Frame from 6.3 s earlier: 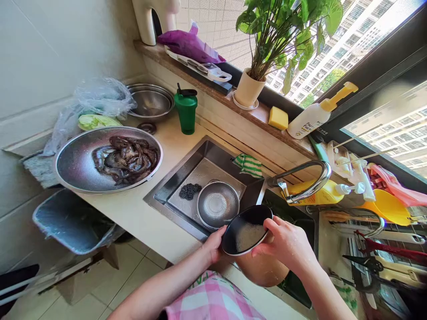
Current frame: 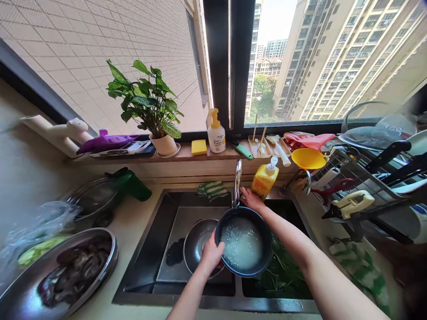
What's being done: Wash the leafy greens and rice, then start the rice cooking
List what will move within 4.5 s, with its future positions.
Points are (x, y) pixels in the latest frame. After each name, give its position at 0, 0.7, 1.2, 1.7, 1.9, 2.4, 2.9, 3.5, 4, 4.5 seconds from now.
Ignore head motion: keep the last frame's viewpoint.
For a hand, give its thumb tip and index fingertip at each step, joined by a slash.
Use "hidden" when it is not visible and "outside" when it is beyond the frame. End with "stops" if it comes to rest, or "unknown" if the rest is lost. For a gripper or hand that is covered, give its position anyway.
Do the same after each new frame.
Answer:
black-lined rice cooker inner pot: (244, 241) (246, 281) (241, 285) (240, 287) (241, 286) (240, 284) (242, 288) stops
left hand: (221, 245)/(221, 231) (228, 296)/(225, 270) (228, 304)/(225, 279) (225, 308)/(223, 277) (226, 309)/(222, 276) (224, 305)/(218, 274) (227, 312)/(220, 277) stops
right hand: (243, 200)/(240, 190) (224, 292)/(223, 283) (240, 289)/(237, 280) unknown

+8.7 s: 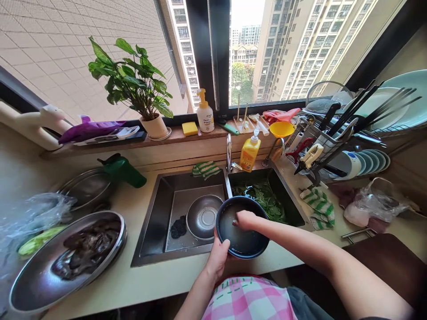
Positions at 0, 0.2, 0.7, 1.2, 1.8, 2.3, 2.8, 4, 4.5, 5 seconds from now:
left hand: (232, 241)/(224, 224) (231, 240)/(221, 223) (231, 239)/(220, 222) (231, 238)/(219, 223) (231, 238)/(219, 222) (231, 238)/(218, 222) (231, 238)/(218, 222) (231, 236)/(219, 221) (225, 233)/(213, 214) (242, 221)/(239, 219)
right hand: (233, 221)/(238, 220) (227, 213)/(229, 212) (239, 236)/(236, 233) (240, 224)/(239, 222) unknown

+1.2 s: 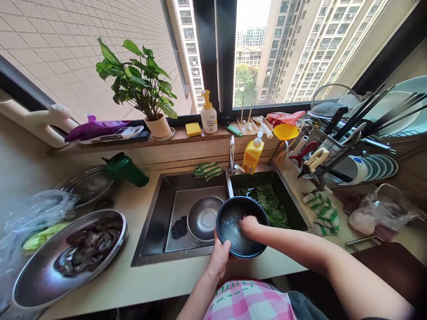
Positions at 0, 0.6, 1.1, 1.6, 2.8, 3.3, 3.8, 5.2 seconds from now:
left hand: (232, 241)/(220, 225) (232, 241)/(221, 224) (232, 241)/(219, 225) (232, 241)/(220, 224) (233, 239)/(221, 223) (226, 236)/(215, 216) (243, 224)/(241, 222) (231, 239)/(226, 227)

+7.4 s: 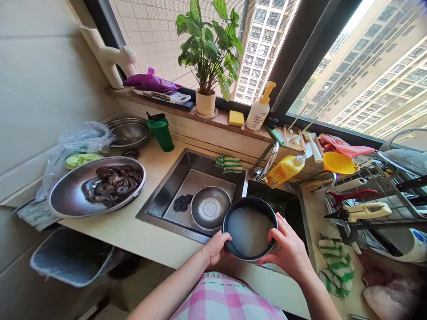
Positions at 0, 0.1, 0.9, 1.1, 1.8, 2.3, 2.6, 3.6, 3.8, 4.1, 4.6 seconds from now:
black-lined rice cooker inner pot: (250, 228) (249, 228) (244, 227) (243, 226) (240, 225) (240, 226) stops
right hand: (259, 257)/(271, 244) (258, 257)/(270, 243) (252, 255)/(259, 233) (250, 254)/(258, 232) (245, 250)/(253, 230) (242, 249)/(250, 229) (241, 249)/(249, 229) (237, 242)/(245, 224) (236, 242)/(245, 223) (235, 240)/(243, 222) (233, 239)/(239, 221)

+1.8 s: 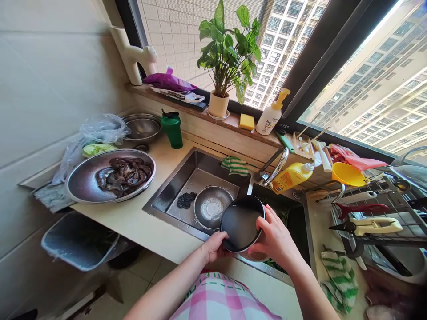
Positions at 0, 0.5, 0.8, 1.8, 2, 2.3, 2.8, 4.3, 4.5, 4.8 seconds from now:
right hand: (249, 251)/(258, 232) (246, 250)/(255, 231) (245, 250)/(254, 231) (241, 242)/(250, 226) (240, 242)/(250, 225) (239, 241)/(248, 223) (237, 239)/(244, 222) (233, 239)/(238, 217) stops

